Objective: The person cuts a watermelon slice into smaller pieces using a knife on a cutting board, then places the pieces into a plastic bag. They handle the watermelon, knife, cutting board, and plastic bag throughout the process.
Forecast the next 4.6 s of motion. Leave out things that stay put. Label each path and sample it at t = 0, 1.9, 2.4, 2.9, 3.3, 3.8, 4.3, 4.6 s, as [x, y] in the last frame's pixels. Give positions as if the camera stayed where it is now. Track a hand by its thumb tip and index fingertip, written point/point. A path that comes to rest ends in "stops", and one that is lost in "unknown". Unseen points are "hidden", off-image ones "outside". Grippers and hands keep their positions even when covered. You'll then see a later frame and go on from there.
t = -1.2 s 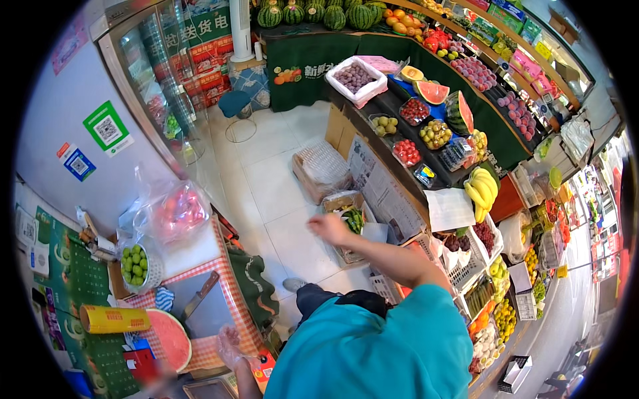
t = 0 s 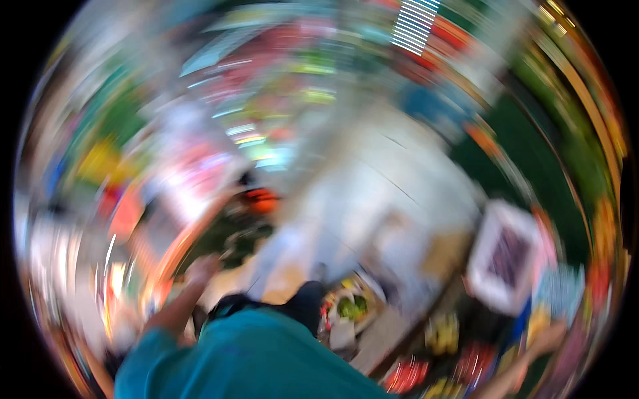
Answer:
small price card: hidden [160, 274] [121, 283] [107, 282] [112, 292] stops
left hand: [217, 267]/[215, 266] [228, 372]/[232, 368] [241, 387]/[244, 384] [231, 395]/[233, 391] [176, 396]/[181, 394] [120, 388]/[125, 389] [144, 377]/[150, 377] [178, 357]/[185, 354]
right hand: [550, 284]/[546, 285] [161, 265]/[165, 266] [122, 278]/[127, 282] [106, 279]/[109, 281] [114, 294]/[118, 296] [112, 300]/[116, 301] [112, 296]/[116, 296] [113, 288]/[117, 287]

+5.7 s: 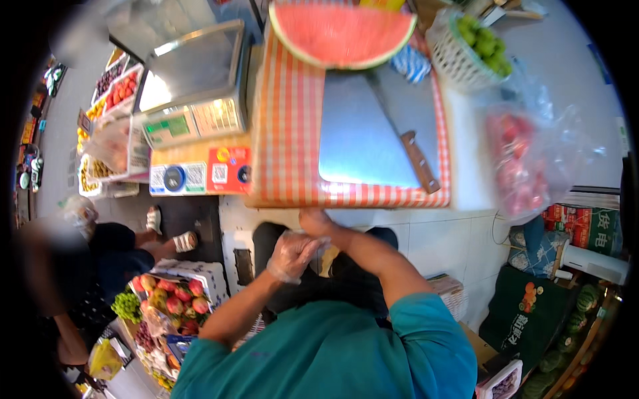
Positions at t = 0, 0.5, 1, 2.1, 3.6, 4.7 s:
left hand: [317, 243]/[320, 242] [322, 228]/[325, 227] [317, 220]/[320, 219] [293, 222]/[297, 220] [296, 219]/[300, 218] [297, 219]/[300, 218]
right hand: [309, 223]/[309, 218] [327, 202]/[326, 199] [327, 170]/[326, 168] [319, 165]/[318, 164] [326, 167]/[327, 166] [329, 166]/[331, 164]

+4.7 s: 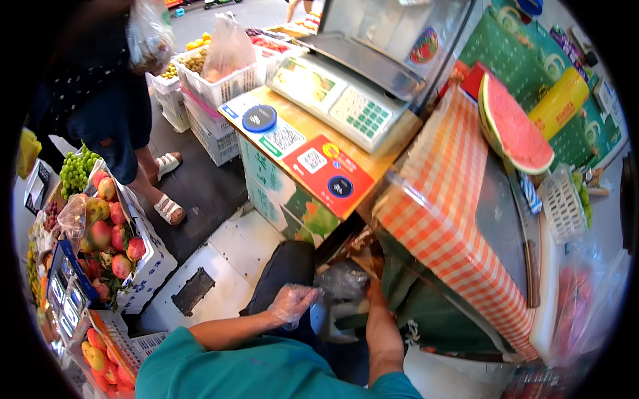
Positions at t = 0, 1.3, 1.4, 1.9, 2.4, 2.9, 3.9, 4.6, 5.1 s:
watermelon slice: [515, 126] [515, 126] [515, 126] [515, 126] [515, 126] [515, 126] [504, 141] [505, 159] [505, 159]
clear plastic clamshell container: hidden [346, 283] [345, 282] [345, 274] [354, 293] [348, 306] [477, 29] outside [465, 65]
yellow cling film roll: [559, 103] [559, 103] [559, 103] [559, 103] [559, 103] [559, 103] [559, 103] [559, 103] [572, 110]
blue and white striped cloth: [530, 194] [530, 194] [530, 194] [530, 194] [530, 194] [530, 194] hidden [541, 164] [541, 175]
left hand: [315, 293]/[316, 296] [348, 296]/[346, 295] [349, 295]/[346, 297] [348, 295]/[339, 294] [358, 316]/[361, 310] [223, 298]/[224, 292] [459, 64]/[462, 79] [439, 64]/[433, 76] [421, 55]/[411, 58]
right hand: [362, 273]/[364, 273] [362, 286]/[354, 287] [362, 285]/[354, 286] [352, 287]/[348, 289] [384, 305]/[378, 302] [364, 279]/[358, 278] [555, 157]/[528, 156] [579, 132]/[578, 143] [591, 82]/[598, 102]

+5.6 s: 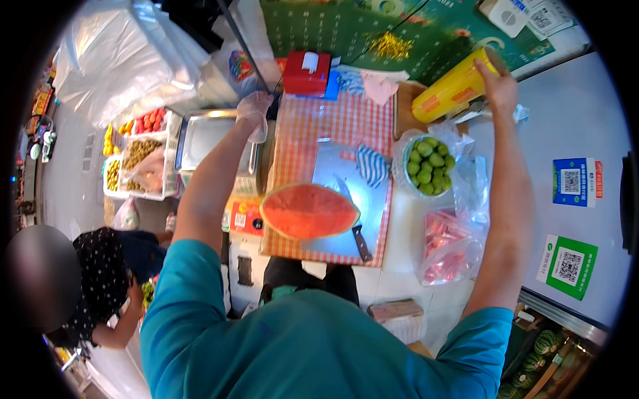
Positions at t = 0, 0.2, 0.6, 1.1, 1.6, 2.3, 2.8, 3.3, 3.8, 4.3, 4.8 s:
watermelon slice: [310, 210] [310, 210] [308, 210] [305, 200] [302, 202] [303, 201] [314, 203] [328, 200] [327, 202] [311, 213] [308, 216]
wooden-handled knife: [354, 221] [354, 221] [351, 210] [384, 221] [369, 218] [376, 230] [357, 202] [335, 205] [336, 209] [337, 221] [363, 227]
clear plastic clamshell container: [310, 135] [323, 128] stops
left hand: [272, 96]/[269, 98] [259, 148]/[263, 152] [256, 199]/[263, 197] [252, 202]/[261, 200] [254, 197]/[262, 199] [252, 197]/[263, 199] [266, 197]/[269, 200] [278, 195]/[277, 197] [279, 198]/[282, 198] [278, 207]/[281, 207] [272, 222]/[279, 221]
right hand: [477, 64]/[498, 70] [467, 106]/[477, 106] [355, 237]/[363, 230] [384, 240]/[378, 244] [368, 236]/[368, 243] [378, 245]/[368, 252] [355, 227]/[361, 232] [337, 227]/[349, 230] [335, 225]/[345, 227] [341, 241]/[352, 242] [357, 241]/[352, 251]

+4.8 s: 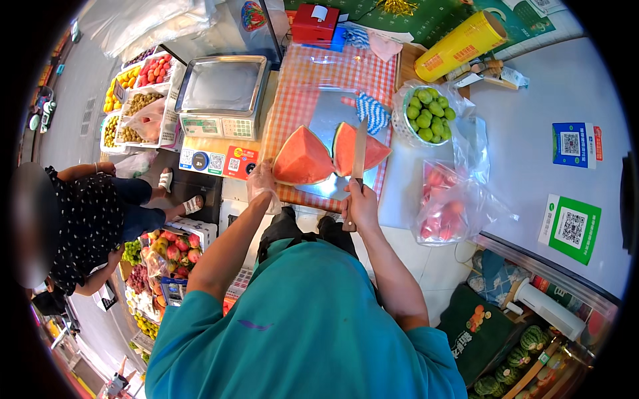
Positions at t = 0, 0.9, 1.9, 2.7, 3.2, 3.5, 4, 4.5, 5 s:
wooden-handled knife: [358, 165] [355, 156] [335, 153] [301, 164] [314, 209] [318, 166] [343, 188] [334, 164] [327, 180]
left hand: [265, 161]/[272, 163] [278, 169]/[276, 157] [285, 185]/[276, 160] [291, 186]/[283, 174] [290, 188]/[275, 167] [293, 188]/[280, 168] [295, 185]/[271, 161] [293, 184]/[273, 161] [300, 178]/[274, 156]
right hand: [352, 180]/[346, 191] [349, 168]/[344, 180] [327, 180]/[335, 187] [299, 191]/[310, 197] [320, 234]/[329, 237] [317, 188]/[325, 194] [342, 217]/[345, 223] [335, 188]/[338, 199] [329, 191]/[334, 205]

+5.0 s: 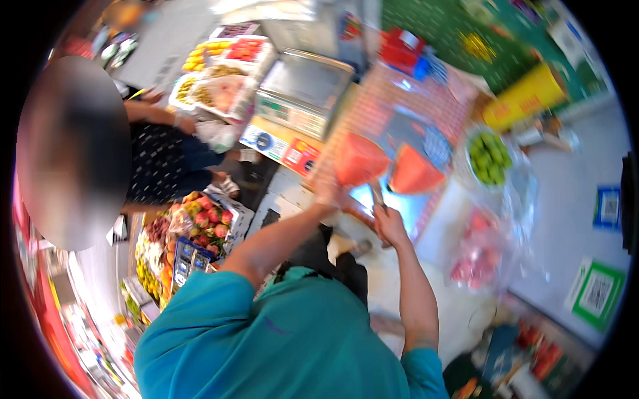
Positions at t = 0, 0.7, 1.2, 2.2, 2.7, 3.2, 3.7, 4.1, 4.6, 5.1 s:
wooden-handled knife: [377, 196] [368, 199] [392, 218] [361, 213] [366, 186] [391, 174] [367, 203] [405, 224] [394, 202] [368, 154]
left hand: [353, 186]/[335, 158] [357, 185]/[340, 154] [337, 175]/[327, 154] [349, 189]/[338, 165] [352, 186]/[341, 166] [347, 182]/[339, 161] [348, 186]/[338, 160] [359, 188]/[343, 168] [327, 157]/[324, 136] [346, 176]/[339, 155]
right hand: [377, 206]/[377, 221] [373, 207]/[371, 216] [391, 240]/[389, 245] [365, 229]/[374, 232] [364, 196]/[371, 203] [390, 197]/[392, 202] [370, 215]/[370, 225] [408, 242]/[401, 249] [390, 219]/[387, 231] [362, 180]/[370, 188]

